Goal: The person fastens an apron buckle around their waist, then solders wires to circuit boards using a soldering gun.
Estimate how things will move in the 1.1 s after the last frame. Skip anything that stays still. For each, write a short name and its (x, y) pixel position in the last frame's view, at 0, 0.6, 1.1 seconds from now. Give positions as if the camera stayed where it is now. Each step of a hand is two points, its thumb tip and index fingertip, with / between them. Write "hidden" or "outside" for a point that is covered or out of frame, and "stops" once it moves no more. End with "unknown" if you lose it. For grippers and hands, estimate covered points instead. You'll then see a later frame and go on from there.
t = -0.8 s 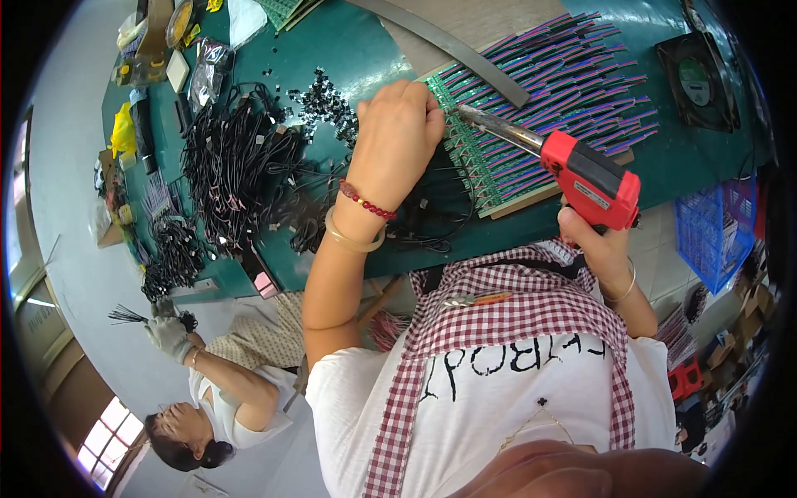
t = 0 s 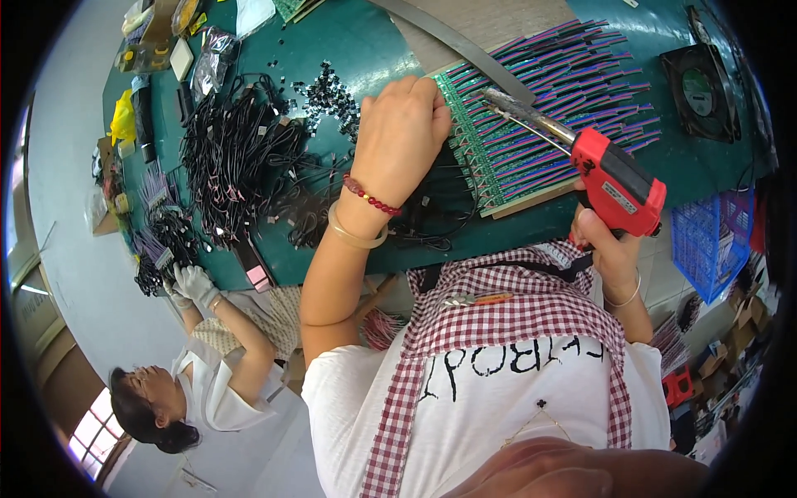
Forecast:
red soldering gun: (610, 178) (632, 162) (636, 136)
left hand: (440, 107)/(430, 107) (347, 185)/(341, 173) (376, 149)/(371, 143)
right hand: (577, 215)/(584, 179) (604, 193)/(599, 162) (592, 184)/(593, 132)

